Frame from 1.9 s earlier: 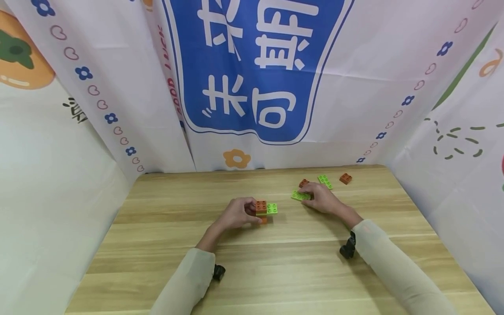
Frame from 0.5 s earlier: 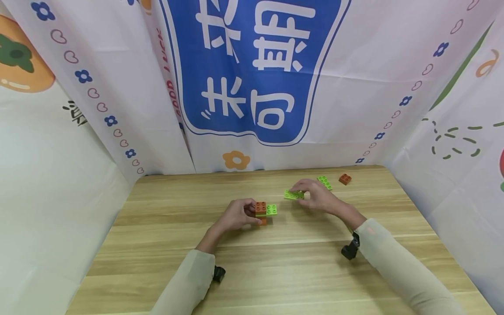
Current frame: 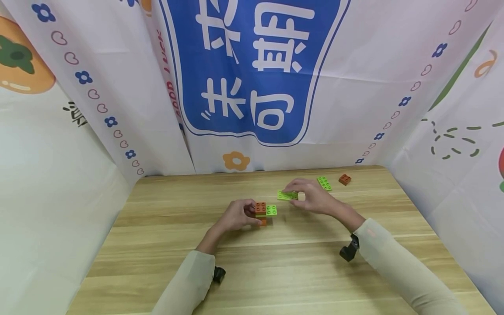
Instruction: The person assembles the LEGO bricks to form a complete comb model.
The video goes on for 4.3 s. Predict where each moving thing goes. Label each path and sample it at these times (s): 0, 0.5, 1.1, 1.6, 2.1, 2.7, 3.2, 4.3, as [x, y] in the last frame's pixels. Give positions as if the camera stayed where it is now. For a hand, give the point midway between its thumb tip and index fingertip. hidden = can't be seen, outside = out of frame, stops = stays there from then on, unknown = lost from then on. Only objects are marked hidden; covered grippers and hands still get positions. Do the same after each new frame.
lime green 2x4 LEGO plate: [287, 196] [280, 198] [271, 202] [267, 204] stops
right hand: [279, 197] [272, 200] [263, 204] [259, 207] [257, 207] stops

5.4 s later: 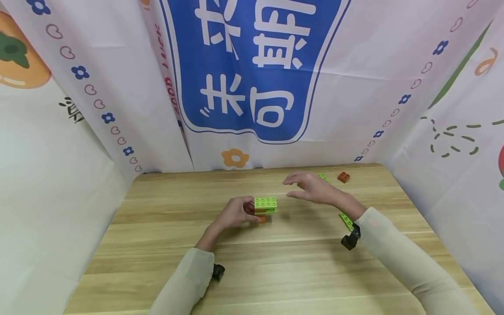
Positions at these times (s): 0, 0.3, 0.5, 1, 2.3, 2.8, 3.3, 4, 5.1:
brown 2x2 LEGO brick: [302, 185] [302, 185] [302, 185] [302, 185] [303, 184] [304, 184] [303, 186] [302, 184] [291, 186]
right hand: [278, 190] [284, 187] [288, 185] [294, 183] [295, 184] [295, 185] [295, 186] [294, 185] [282, 187]

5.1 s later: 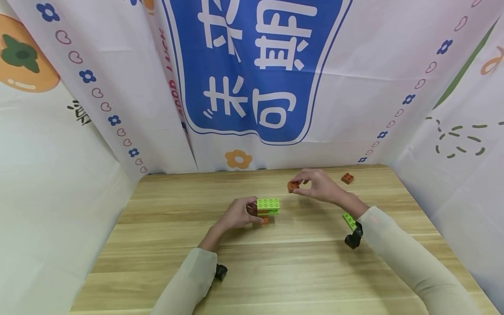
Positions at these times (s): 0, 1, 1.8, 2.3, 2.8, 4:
brown 2x2 LEGO brick: [293, 186] [275, 192] [266, 198] [263, 199] stops
right hand: [285, 188] [267, 194] [257, 199] [254, 202] stops

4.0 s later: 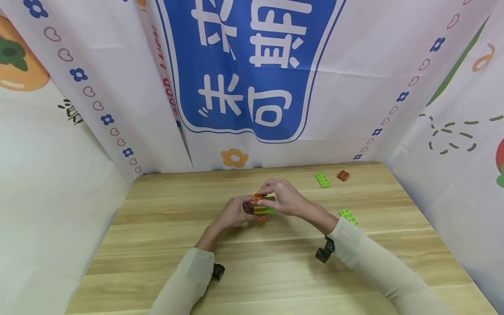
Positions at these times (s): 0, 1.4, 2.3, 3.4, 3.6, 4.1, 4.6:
right hand: [249, 200] [267, 193] [291, 200] [322, 212] [326, 214] [333, 217] [336, 217]

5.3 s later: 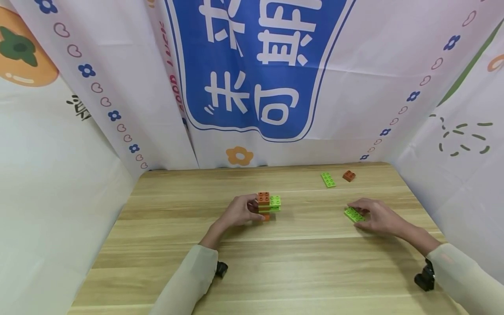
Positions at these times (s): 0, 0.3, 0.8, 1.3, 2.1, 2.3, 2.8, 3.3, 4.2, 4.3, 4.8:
lime green 2x4 LEGO plate: [354, 215] [354, 214] [353, 214] [348, 210] [336, 201] [333, 200] [323, 196] [316, 194] [295, 188] [292, 189] [281, 190]
right hand: [344, 215] [344, 214] [341, 214] [338, 209] [325, 201] [321, 199] [312, 196] [303, 194] [283, 190] [281, 190] [270, 192]

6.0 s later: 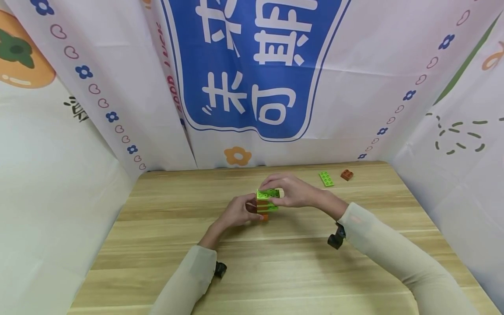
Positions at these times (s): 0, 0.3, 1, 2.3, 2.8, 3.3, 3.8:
right hand: [257, 196] [255, 196] [254, 197] [257, 192] [278, 180] [300, 175] [319, 172]

